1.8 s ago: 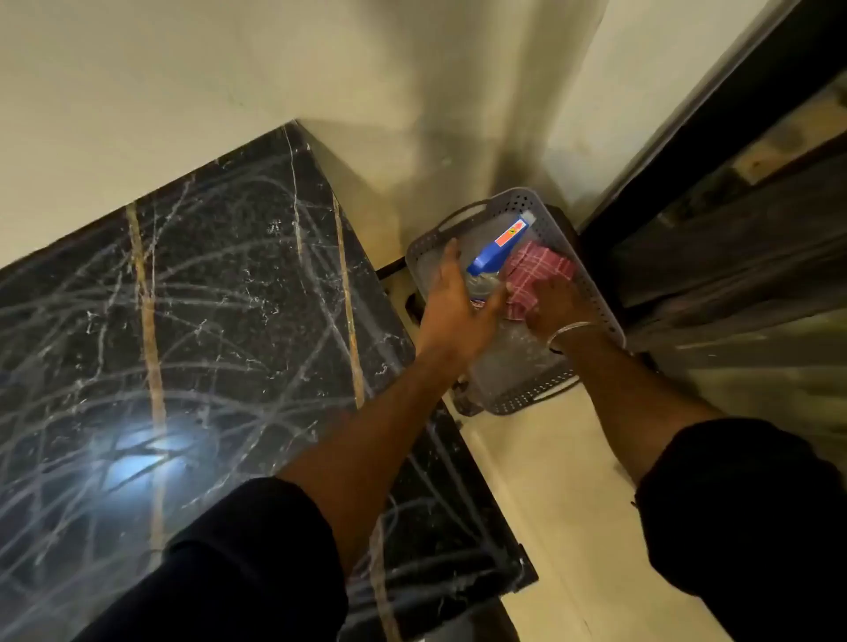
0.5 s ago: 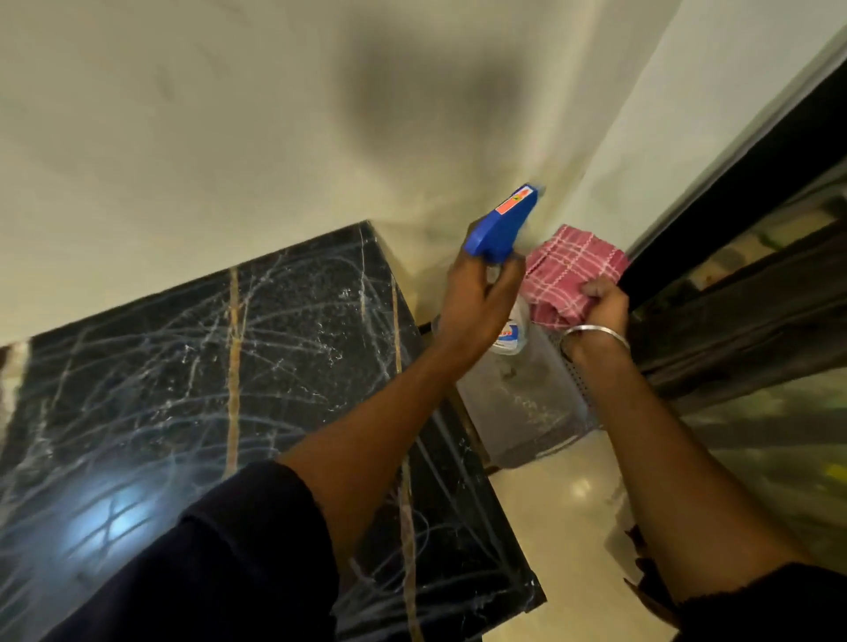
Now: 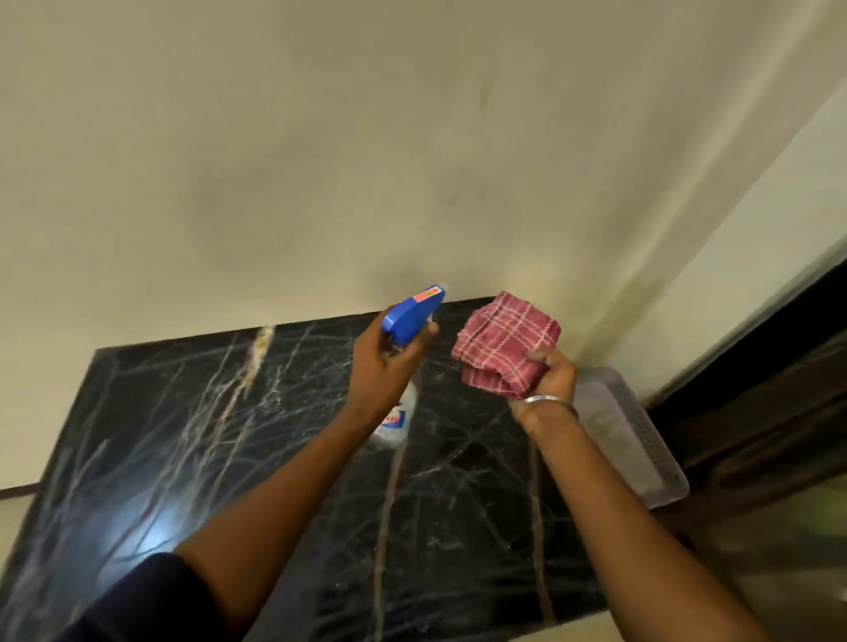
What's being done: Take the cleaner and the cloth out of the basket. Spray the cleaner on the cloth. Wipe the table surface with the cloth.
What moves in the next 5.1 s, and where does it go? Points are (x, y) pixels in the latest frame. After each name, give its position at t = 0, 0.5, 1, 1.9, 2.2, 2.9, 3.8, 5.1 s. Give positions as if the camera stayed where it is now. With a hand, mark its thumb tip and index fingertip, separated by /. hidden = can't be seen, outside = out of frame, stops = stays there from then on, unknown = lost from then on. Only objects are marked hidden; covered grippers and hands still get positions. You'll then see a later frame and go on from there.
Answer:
clear spray bottle with blue nozzle: (400, 401) (143, 552) (102, 601) (138, 582) (146, 575) outside outside outside
pink checked cloth: (504, 343) (268, 411) (262, 413) (279, 392) (278, 401) (157, 363) (100, 357) (160, 362)
left hand: (432, 330)/(424, 320) (206, 443)/(177, 458) (174, 459)/(174, 459) (206, 436)/(205, 440) (213, 428)/(209, 439) (36, 431)/(32, 450) outside (12, 377)/(1, 394)
right hand: (526, 352)/(519, 336) (289, 418)/(278, 410) (286, 417)/(275, 408) (303, 392)/(291, 386) (299, 403)/(288, 397) (170, 354)/(156, 351) (93, 385)/(90, 366) (151, 392)/(142, 368)

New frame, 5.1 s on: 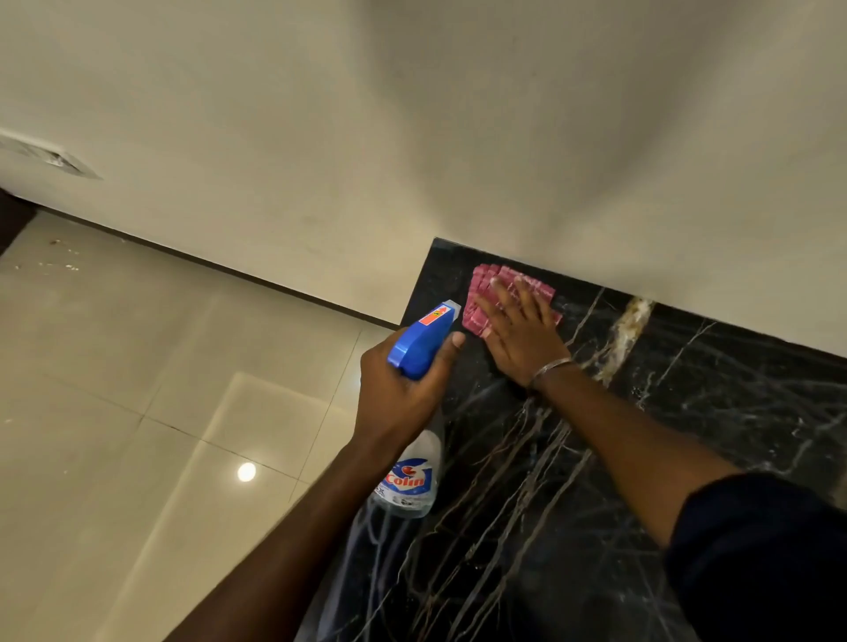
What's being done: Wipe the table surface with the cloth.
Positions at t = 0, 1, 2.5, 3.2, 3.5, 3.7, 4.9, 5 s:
clear spray bottle with blue nozzle: (416, 450) (396, 497) (335, 599) (308, 603) (299, 599) (301, 597) (377, 588) (385, 587)
pink checked cloth: (506, 297) (567, 297) (465, 412) (408, 418) (423, 331) (385, 399) (541, 402) (508, 449)
left hand: (457, 338)/(441, 357) (459, 378)/(447, 395) (389, 461)/(379, 481) (365, 464)/(356, 486) (351, 459)/(343, 484) (353, 458)/(346, 469) (440, 453)/(428, 462) (450, 453)/(440, 467)
right hand: (487, 333)/(480, 293) (557, 331)/(547, 291) (456, 459)/(440, 414) (412, 463)/(388, 424) (421, 357)/(418, 320) (379, 437)/(375, 395) (535, 445)/(522, 394) (514, 500)/(487, 449)

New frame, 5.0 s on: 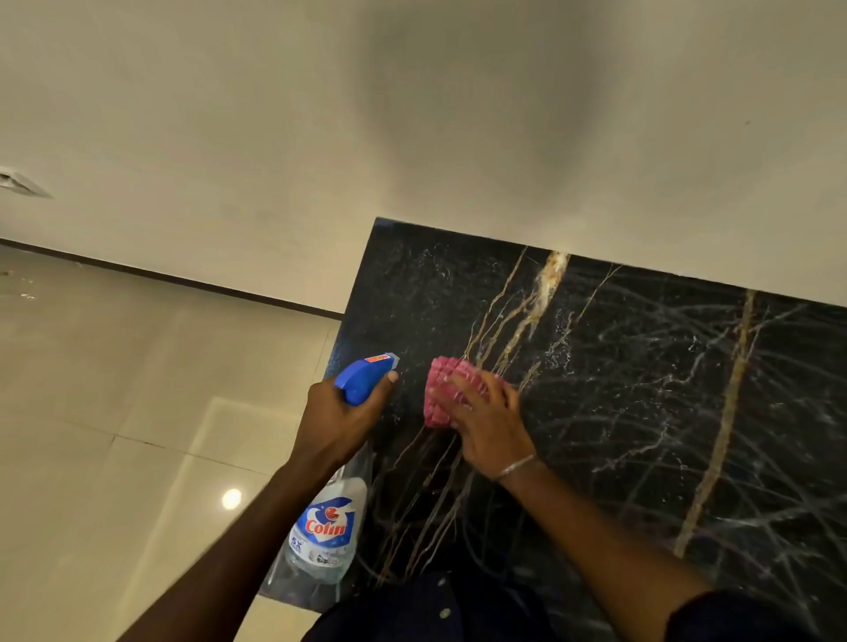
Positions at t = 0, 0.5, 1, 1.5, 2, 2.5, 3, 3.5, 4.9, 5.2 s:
clear spray bottle with blue nozzle: (339, 487) (364, 430) (401, 395) (413, 417) (423, 440) (402, 444) (393, 457) (373, 463) (510, 576) (556, 574)
pink checked cloth: (453, 388) (473, 266) (566, 267) (489, 290) (577, 311) (635, 352) (491, 363) (524, 330) (635, 429) (661, 448)
left hand: (388, 376)/(380, 388) (410, 331)/(403, 336) (450, 303)/(443, 312) (469, 323)/(457, 334) (479, 344)/(468, 357) (463, 350)/(455, 360) (458, 361)/(448, 371) (434, 358)/(427, 367) (628, 457)/(617, 456) (654, 443)/(642, 449)
right hand: (462, 432)/(433, 390) (473, 300)/(463, 256) (557, 293)/(558, 256) (486, 319)/(480, 283) (560, 333)/(572, 303) (617, 369)/(633, 344) (483, 393)/(481, 362) (509, 358)/(518, 323) (667, 427)/(621, 402) (694, 445)/(647, 422)

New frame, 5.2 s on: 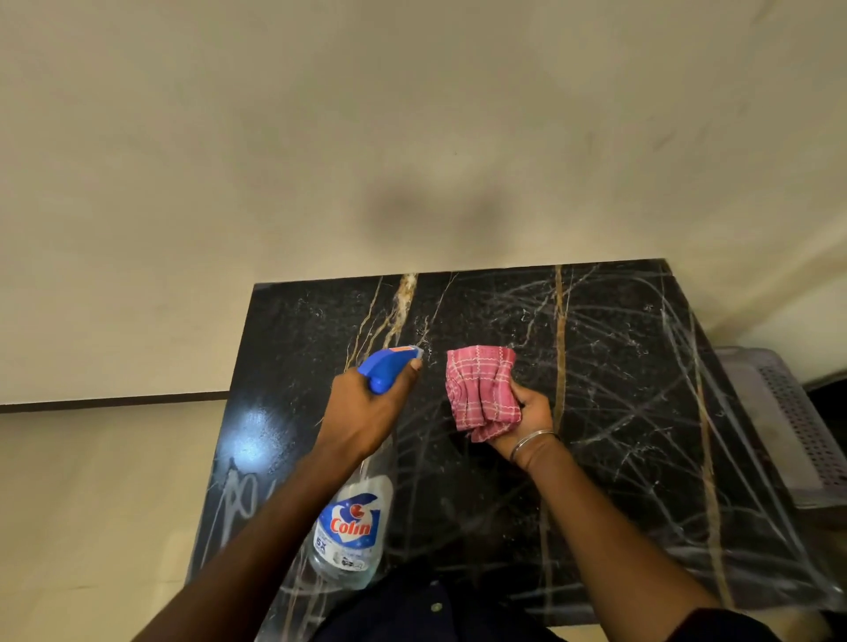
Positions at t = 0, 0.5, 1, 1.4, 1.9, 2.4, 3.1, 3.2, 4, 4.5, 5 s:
clear spray bottle with blue nozzle: (363, 482) (389, 521) (393, 516) (295, 493) (255, 458) (245, 434) (230, 438) (231, 439) (226, 462) (216, 499) (185, 561)
pink checked cloth: (482, 389) (499, 384) (495, 389) (432, 351) (436, 329) (375, 371) (379, 359) (411, 342) (415, 345) (434, 375) (341, 425)
left hand: (413, 365)/(411, 374) (455, 397)/(455, 397) (444, 390)/(441, 398) (345, 373)/(347, 384) (313, 362)/(310, 377) (290, 334)/(292, 349) (273, 340)/(277, 354) (273, 340)/(277, 354) (269, 352)/(274, 369) (270, 388)/(271, 401) (256, 446)/(249, 452)
right hand: (499, 378)/(469, 374) (517, 371)/(485, 367) (515, 374)/(486, 374) (429, 370)/(429, 346) (436, 347)/(439, 322) (371, 404)/(362, 376) (372, 388)/(371, 363) (399, 365)/(405, 340) (392, 363)/(406, 332) (419, 397)/(427, 365) (334, 449)/(333, 413)

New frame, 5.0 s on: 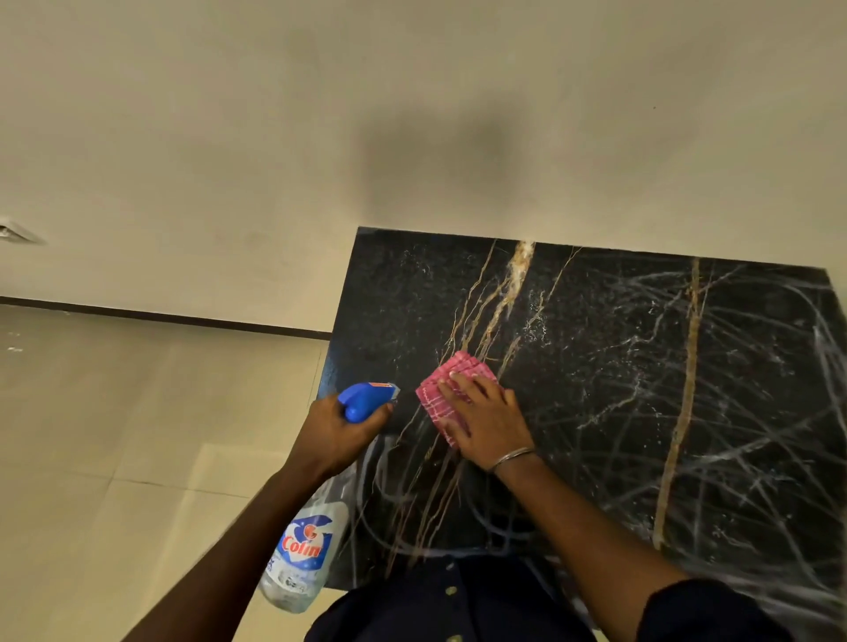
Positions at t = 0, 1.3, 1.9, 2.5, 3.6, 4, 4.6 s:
clear spray bottle with blue nozzle: (320, 510) (257, 544) (254, 548) (242, 574) (239, 596) (251, 592) (213, 630)
pink checked cloth: (454, 393) (347, 416) (344, 416) (376, 436) (327, 445) (392, 455) (337, 480)
left hand: (387, 405)/(380, 410) (314, 420)/(308, 426) (303, 422)/(295, 432) (287, 442)/(279, 456) (292, 455)/(288, 456) (310, 459)/(301, 462) (265, 482)/(255, 490)
right hand: (447, 418)/(444, 379) (339, 433)/(323, 395) (335, 434)/(326, 397) (370, 459)/(367, 424) (315, 464)/(305, 421) (389, 477)/(382, 449) (337, 505)/(322, 482)

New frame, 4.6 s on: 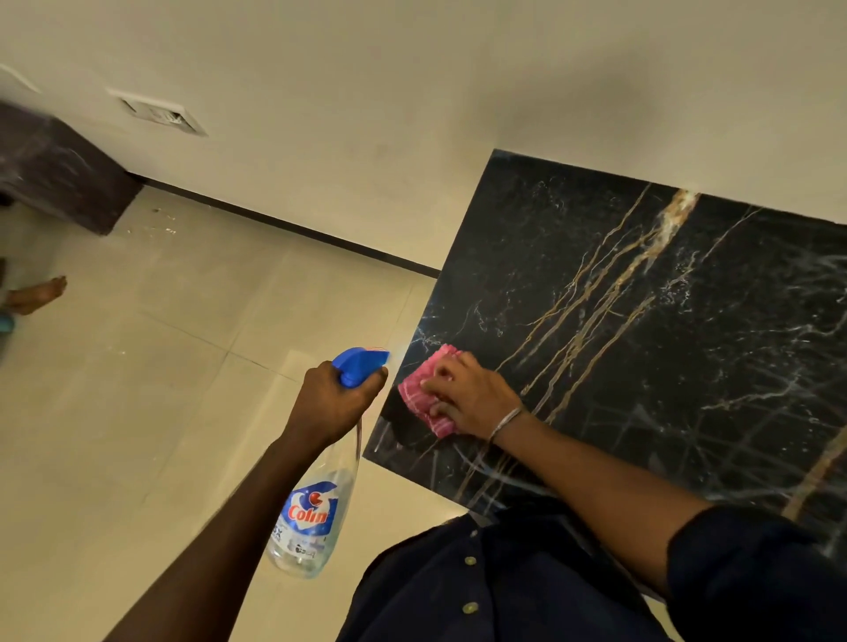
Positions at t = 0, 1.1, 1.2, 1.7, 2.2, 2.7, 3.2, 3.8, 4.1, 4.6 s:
clear spray bottle with blue nozzle: (322, 474) (350, 491) (352, 492) (392, 485) (432, 474) (438, 446) (444, 420) (448, 405) (453, 395) (469, 374)
pink checked cloth: (434, 389) (472, 455) (521, 410) (533, 480) (502, 481) (619, 441) (687, 401) (683, 372) (560, 323) (727, 334)
left hand: (379, 368)/(367, 374) (410, 389)/(400, 389) (415, 392)/(408, 389) (465, 394)/(458, 391) (515, 396)/(499, 399) (531, 371)/(518, 368) (538, 349)/(528, 345) (539, 328)/(525, 324) (541, 315)/(531, 316) (559, 299)/(543, 301)
right hand: (431, 411)/(420, 387) (479, 484)/(466, 460) (521, 434)/(516, 411) (534, 514)/(524, 482) (494, 513)/(486, 471) (602, 447)/(612, 430) (675, 400)/(689, 384) (672, 367)/(692, 358) (542, 337)/(554, 311) (704, 328)/(738, 327)

